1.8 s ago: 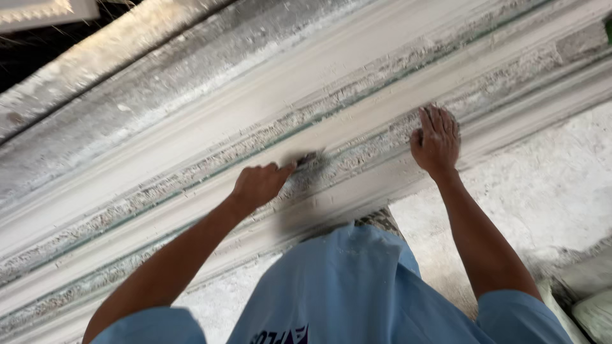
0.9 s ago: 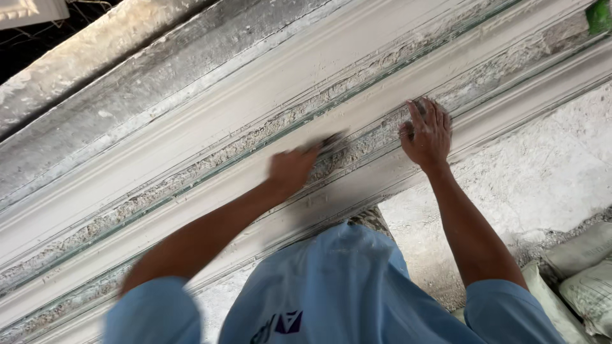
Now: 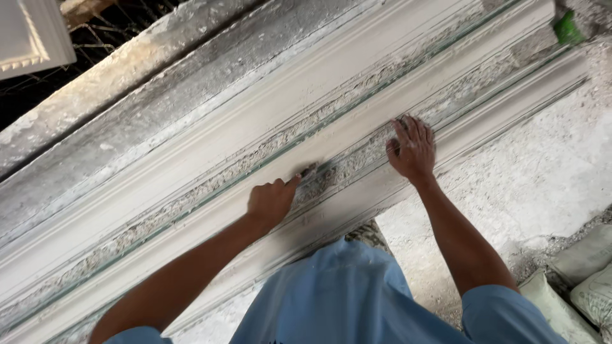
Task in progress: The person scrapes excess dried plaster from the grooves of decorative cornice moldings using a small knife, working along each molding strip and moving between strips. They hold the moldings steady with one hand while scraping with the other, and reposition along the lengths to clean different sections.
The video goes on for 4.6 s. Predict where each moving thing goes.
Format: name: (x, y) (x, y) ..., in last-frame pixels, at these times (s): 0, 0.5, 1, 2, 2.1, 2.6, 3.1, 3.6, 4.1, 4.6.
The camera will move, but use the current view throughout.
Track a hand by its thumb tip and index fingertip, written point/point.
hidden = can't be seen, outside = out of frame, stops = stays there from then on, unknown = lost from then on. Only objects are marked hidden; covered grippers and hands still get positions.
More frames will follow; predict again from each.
small putty knife with purple and black handle: (302, 174) (315, 164) (344, 144) (342, 148) (351, 142) (356, 156) (340, 173) (346, 167) (359, 168) (339, 176)
left hand: (293, 194)/(301, 174) (306, 181)/(314, 165) (326, 165)/(334, 148) (340, 169)/(347, 146) (340, 164)/(345, 144) (342, 174)/(352, 159) (336, 197)/(339, 181) (342, 186)/(346, 172) (358, 193)/(361, 172) (337, 192)/(334, 177)
right hand: (391, 140)/(394, 119) (389, 138)/(395, 116) (389, 141)/(397, 117) (388, 139)/(397, 117) (387, 141)/(398, 119) (393, 139)/(400, 118) (400, 137)/(406, 118) (417, 139)/(416, 122) (505, 35)/(526, 28) (503, 26)/(506, 24)

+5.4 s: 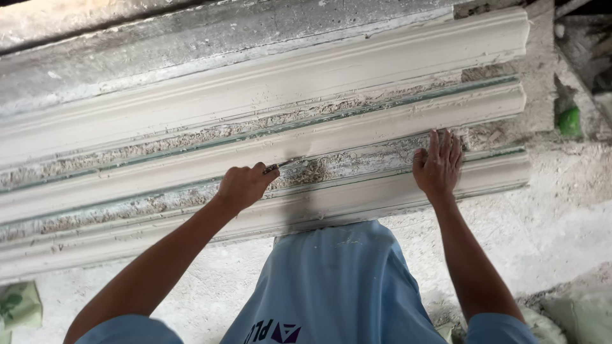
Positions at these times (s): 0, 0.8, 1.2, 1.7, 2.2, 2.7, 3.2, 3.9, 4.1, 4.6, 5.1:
small putty knife with purple and black handle: (275, 167) (303, 165) (332, 158) (354, 152) (394, 145) (424, 141) (429, 141) (429, 139) (454, 137) (404, 139) (412, 140)
left hand: (266, 179)/(276, 171) (294, 182)/(306, 169) (321, 175)/(331, 164) (339, 169)/(349, 156) (384, 161)/(394, 147) (423, 152)/(430, 136) (435, 157)/(436, 143) (432, 154)/(440, 137) (442, 147)/(454, 129) (388, 151)/(397, 143) (409, 147)/(406, 152)
right hand: (417, 149)/(432, 128) (418, 154)/(431, 133) (414, 152)/(430, 131) (406, 151)/(421, 131) (467, 133)/(491, 114) (465, 137)/(487, 117) (476, 146)/(481, 132) (473, 145)/(479, 135) (469, 143)/(478, 136) (473, 146)/(477, 135) (473, 147)/(477, 135)

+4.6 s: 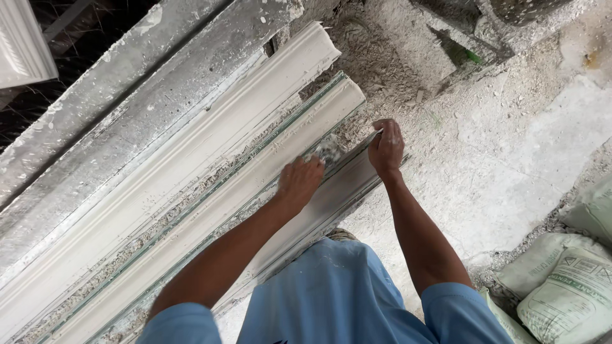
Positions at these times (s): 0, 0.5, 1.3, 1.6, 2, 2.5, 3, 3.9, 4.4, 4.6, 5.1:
small putty knife with purple and black handle: (320, 159) (331, 153) (315, 175) (278, 241) (234, 300) outside outside outside outside outside outside
left hand: (313, 176)/(317, 165) (330, 161)/(334, 165) (308, 200)/(312, 184) (286, 251)/(268, 236) (245, 306)/(253, 296) outside outside outside outside outside outside
right hand: (381, 132)/(376, 123) (382, 133)/(377, 123) (390, 123)/(385, 114) (380, 112)/(373, 107) (264, 203)/(264, 199) (202, 334)/(204, 324) outside outside outside outside outside

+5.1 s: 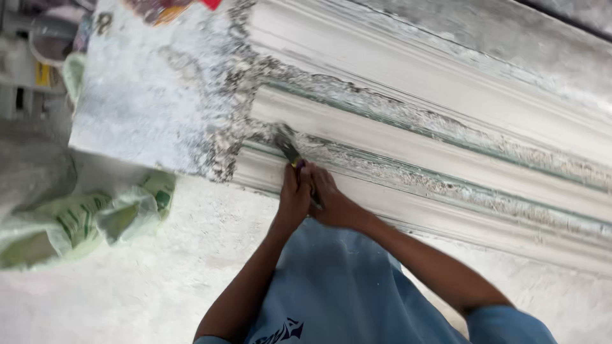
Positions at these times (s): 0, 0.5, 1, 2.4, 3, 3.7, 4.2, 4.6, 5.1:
small putty knife with purple and black handle: (294, 160) (304, 155) (321, 157) (414, 175) (475, 191) (549, 215) (577, 232) (554, 215) (559, 215)
left hand: (307, 170)/(307, 164) (291, 153)/(304, 151) (307, 154)/(317, 150) (402, 175)/(406, 174) (472, 194)/(474, 189) (538, 212)/(537, 208) (559, 222)/(569, 224) (543, 210)/(549, 212) (555, 213)/(559, 209)
right hand: (303, 206)/(309, 160) (444, 235)/(495, 243) (434, 234)/(481, 245) (404, 216)/(451, 227) (479, 231)/(517, 242) (471, 229)/(495, 236) (532, 251)/(559, 259) (555, 276)/(564, 275) outside

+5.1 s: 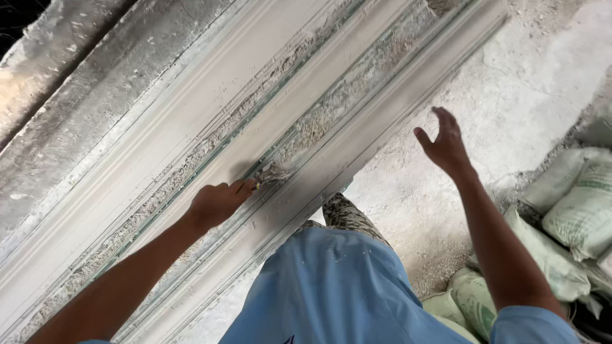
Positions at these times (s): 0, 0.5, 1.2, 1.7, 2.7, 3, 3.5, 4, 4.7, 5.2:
small putty knife with purple and black handle: (258, 182) (298, 141) (381, 60) (435, 9) (279, 224) (242, 312) outside outside outside outside
left hand: (248, 193)/(253, 179) (291, 152)/(299, 137) (373, 70)/(374, 65) (425, 10)/(425, 3) (290, 234)/(276, 228) (255, 316)/(243, 314) (228, 342)/outside outside outside outside
right hand: (413, 130)/(434, 105) (401, 102)/(446, 62) (382, 117)/(423, 75) (377, 120)/(419, 79) (298, 151)/(295, 146) (251, 258)/(250, 250) (194, 308)/(194, 303) outside/(139, 340) outside outside

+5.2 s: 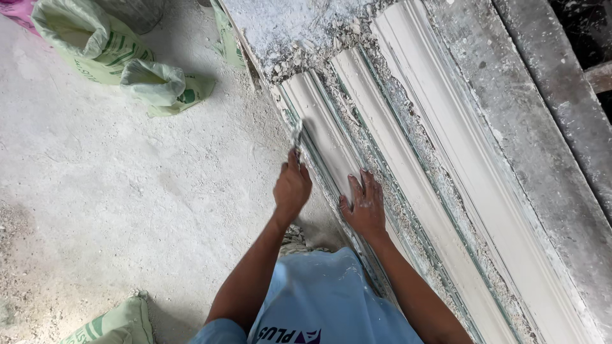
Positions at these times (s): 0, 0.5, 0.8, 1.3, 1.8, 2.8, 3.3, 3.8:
small putty knife with purple and black handle: (296, 146) (277, 104) (279, 121) (287, 194) (286, 154) (347, 238) (363, 267) (383, 288)
left hand: (297, 155)/(284, 139) (285, 130)/(275, 117) (287, 132)/(278, 120) (284, 204)/(284, 193) (269, 156)/(278, 158) (330, 233)/(339, 238) (351, 263)/(361, 267) (368, 280)/(379, 288)
right hand: (343, 197)/(351, 176) (344, 200)/(352, 178) (342, 199)/(351, 177) (331, 189)/(339, 167) (341, 198)/(354, 186) (321, 276)/(331, 275) (317, 289)/(318, 285) (332, 336)/(337, 329)

